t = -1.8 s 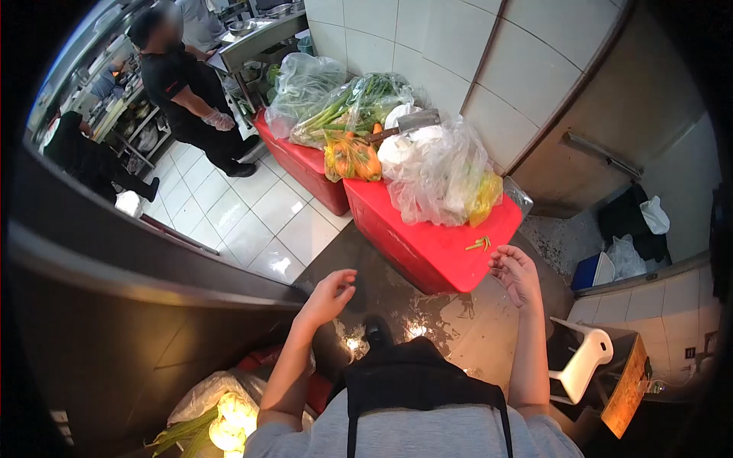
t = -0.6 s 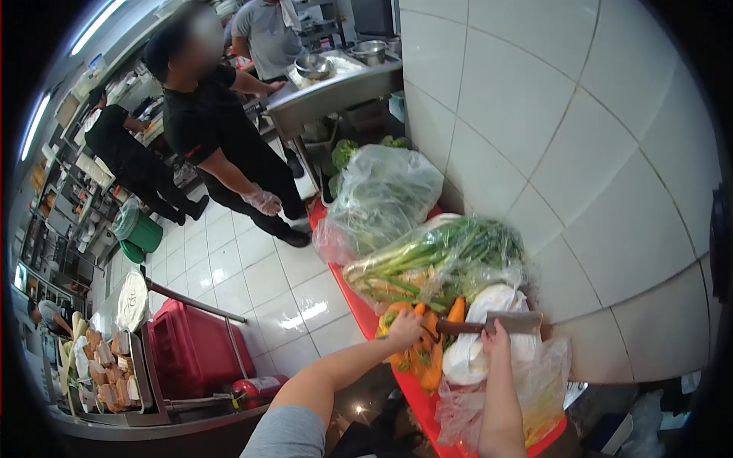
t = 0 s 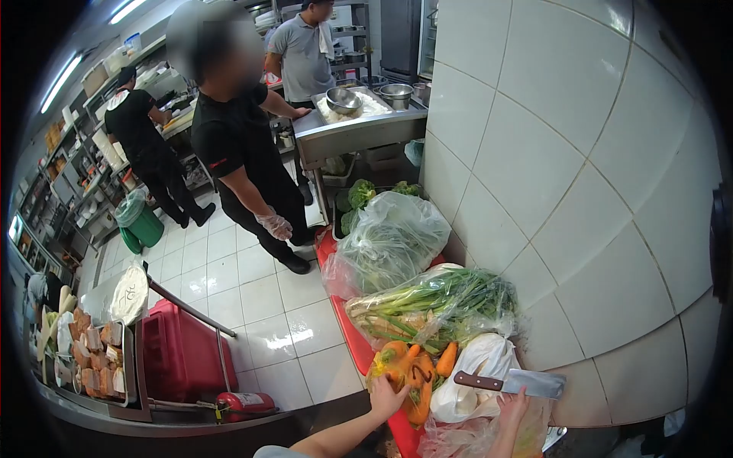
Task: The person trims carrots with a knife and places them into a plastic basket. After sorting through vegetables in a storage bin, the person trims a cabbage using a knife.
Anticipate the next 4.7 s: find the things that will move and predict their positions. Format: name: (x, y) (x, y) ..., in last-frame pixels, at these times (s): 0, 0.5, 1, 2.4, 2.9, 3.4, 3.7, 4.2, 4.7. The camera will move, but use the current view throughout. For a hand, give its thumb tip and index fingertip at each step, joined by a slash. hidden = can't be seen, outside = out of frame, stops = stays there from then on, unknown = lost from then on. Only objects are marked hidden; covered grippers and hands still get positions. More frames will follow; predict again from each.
cleaver with wooden handle: (519, 384) (514, 419) (517, 447) outside outside outside outside stops
yellow plastic carrot bag: (401, 378) (404, 378) (392, 385) outside outside outside outside outside outside
left hand: (405, 386)/(388, 374) (397, 361)/(399, 365) (406, 358)/(412, 366) outside outside outside outside (456, 449)/(453, 449) (439, 424)/(439, 426)
right hand: (527, 385)/(522, 384) (522, 421)/(514, 423) (515, 457)/outside outside outside outside outside outside outside

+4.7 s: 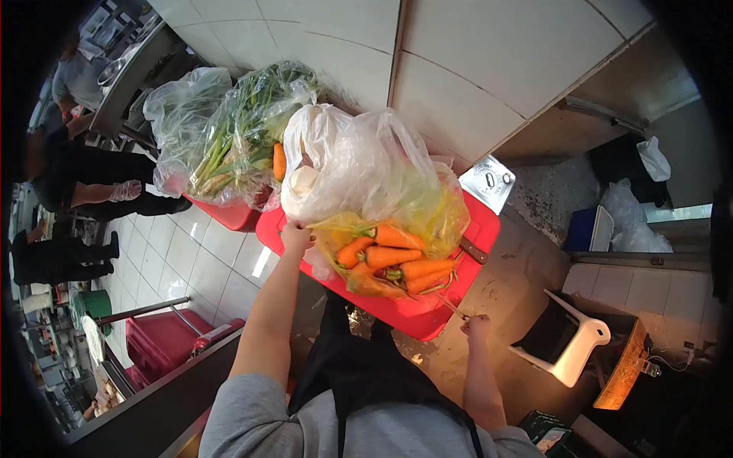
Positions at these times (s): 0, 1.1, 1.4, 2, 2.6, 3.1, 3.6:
cleaver with wooden handle: (470, 248) (470, 248) (466, 244) (468, 258) (428, 303) (412, 311) (371, 291)
yellow plastic carrot bag: (364, 252) (361, 243) (361, 243) (361, 243) (376, 238) (390, 236) (390, 236)
carrot: hidden (418, 275) (386, 253) (344, 274) (366, 272) (341, 272) (343, 271)
left hand: (310, 224)/(310, 225) (416, 296)/(405, 261) (410, 267)/(403, 250) (359, 286)/(352, 264) (383, 278)/(367, 265) (341, 288)/(336, 265) (338, 283)/(334, 264)
right hand: (469, 316)/(472, 315) (428, 285)/(427, 259) (462, 251)/(475, 229) (475, 292)/(479, 279) (440, 340)/(442, 336) (420, 349)/(426, 344) (377, 320)/(388, 319)

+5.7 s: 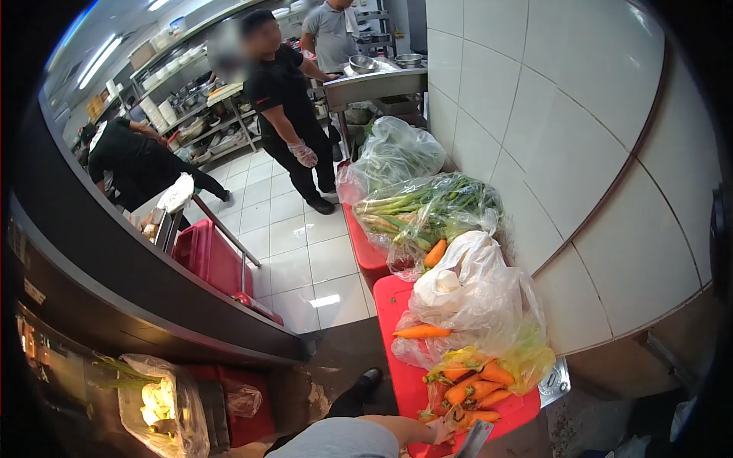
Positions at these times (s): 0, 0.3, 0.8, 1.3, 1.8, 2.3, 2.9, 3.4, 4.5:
cleaver with wooden handle: (475, 440) (478, 445) (452, 432) (422, 395) (419, 383) (429, 373) (445, 398) (433, 443) (426, 397)
carrot: (433, 421) (434, 415) (407, 359) (400, 357) (402, 353) (407, 349) (435, 331) stops
carrot: (497, 373) (497, 373) (497, 373) (497, 373) (497, 373) (497, 373) (497, 373) (497, 373) (398, 357)
left hand: (440, 436)/(451, 435) (445, 441)/(457, 437) (391, 356)/(389, 351) (384, 354)/(376, 353) (402, 366)/(408, 346) (401, 362)/(405, 342) (431, 338)/(443, 322) (479, 393)/(493, 386) (399, 352)/(399, 353)
right hand: (461, 457)/outside (460, 451)/(465, 450) outside (410, 422)/(418, 425) (410, 411)/(419, 414) (423, 397)/(430, 399) (427, 426)/(431, 430) outside (414, 427)/(422, 430)

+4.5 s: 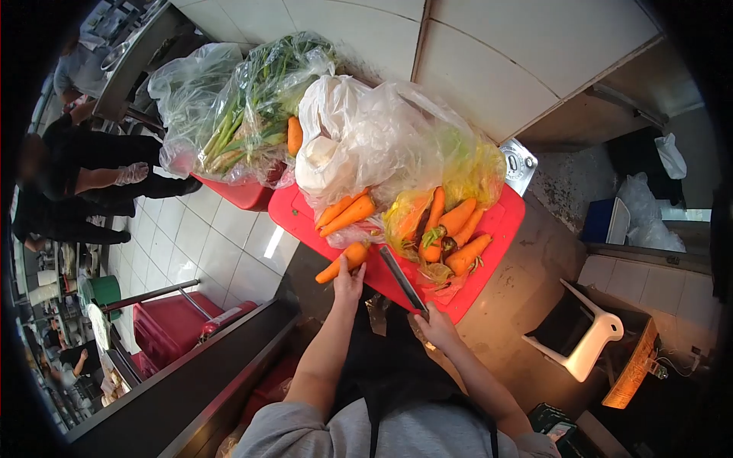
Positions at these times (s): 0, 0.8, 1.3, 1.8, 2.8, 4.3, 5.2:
cleaver with wooden handle: (402, 278) (384, 271) (392, 260) (399, 272) (416, 274) (379, 257) (428, 304)
carrot: (345, 261) (352, 252) (353, 248) (357, 188) (347, 192) stops
carrot: (456, 218) (456, 218) (456, 218) (456, 218) (423, 212) (372, 269) (371, 214)
left hand: (341, 255)/(345, 253) (358, 262)/(349, 237) (356, 259)/(348, 230) (360, 200)/(349, 172) (439, 234)/(427, 199) (380, 279)/(368, 257) (387, 220)/(385, 193)
right hand: (416, 317)/(426, 311) (400, 302)/(411, 299) (406, 290)/(415, 285) (413, 307)/(422, 302) (420, 295)/(428, 290) (393, 288)/(404, 286) (436, 338)/(443, 333)

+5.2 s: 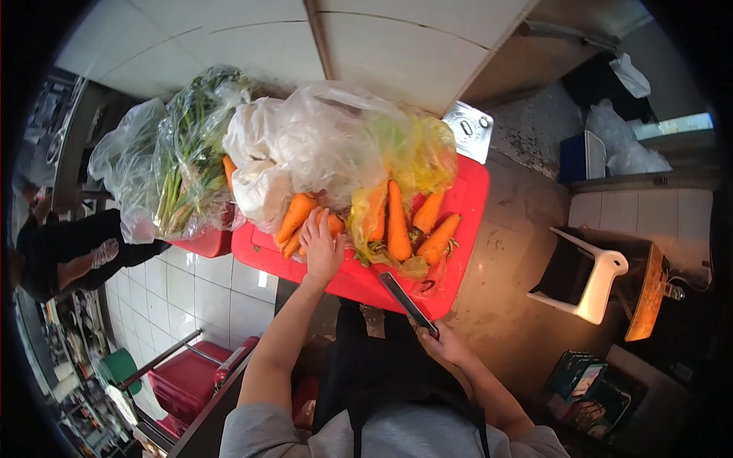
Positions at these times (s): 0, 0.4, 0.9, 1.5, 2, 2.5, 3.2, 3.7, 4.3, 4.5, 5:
cleaver with wooden handle: (409, 303) (415, 320) (449, 329) (484, 336) (355, 292) (352, 293) (329, 281) (330, 283) (365, 284) stops
carrot: (397, 224) (395, 202) (378, 244) (322, 289) (322, 289) (322, 290) (304, 283) (307, 283) (289, 286) (264, 263) (254, 222)
left hand: (339, 234)/(327, 210) (404, 218)/(387, 199) (385, 247)/(377, 233) (296, 295)/(305, 294) (296, 296)/(303, 295) (296, 298)/(305, 297) (282, 291)/(289, 291) (285, 288)/(290, 288) (264, 292)/(269, 293) (236, 250)/(237, 256) (272, 235)/(245, 225)
right hand: (426, 336)/(432, 329) (435, 344)/(439, 333) (485, 401)/(489, 396) (488, 364)/(493, 362) (376, 325)/(387, 319) (374, 323)/(383, 319) (354, 305)/(364, 300) (351, 311)/(362, 304) (394, 306)/(402, 297) (397, 312)/(406, 302) (396, 320)/(403, 309)

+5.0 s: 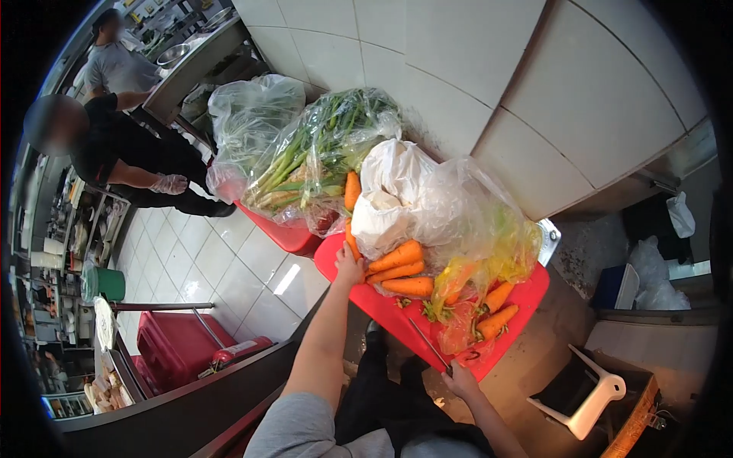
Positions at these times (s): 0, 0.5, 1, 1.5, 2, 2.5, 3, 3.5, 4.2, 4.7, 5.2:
cleaver with wooden handle: (427, 341) (469, 380) (461, 378) (452, 361) (494, 338) (449, 336) (455, 330) (447, 324) (468, 339) (476, 357) (473, 370)
yellow plastic carrot bag: (456, 285) (456, 285) (461, 276) (503, 268) (495, 279) stops
carrot: (352, 242) (354, 261) stops
carrot: (457, 283) (457, 283) (468, 265) (512, 282) (398, 317) (402, 314) (417, 318) (415, 320) (417, 242) (401, 238) (397, 239)
left hand: (363, 260)/(341, 240) (431, 280)/(432, 273) (467, 281)/(460, 268) (509, 299)/(509, 280) (388, 315)/(391, 316) (413, 324)/(405, 299) (421, 331)/(423, 306) (423, 330)/(425, 306) (425, 257)/(426, 228) (429, 254)/(415, 224) (509, 302)/(505, 282)
right hand: (442, 374)/(451, 367) (475, 404)/(482, 397) (472, 402)/(477, 392) (463, 384)/(466, 374) (499, 367)/(496, 372) (462, 369)/(466, 361) (464, 365)/(470, 358) (452, 349)/(456, 346) (477, 374)/(481, 367) (482, 388)/(485, 381) (477, 387)/(482, 380)

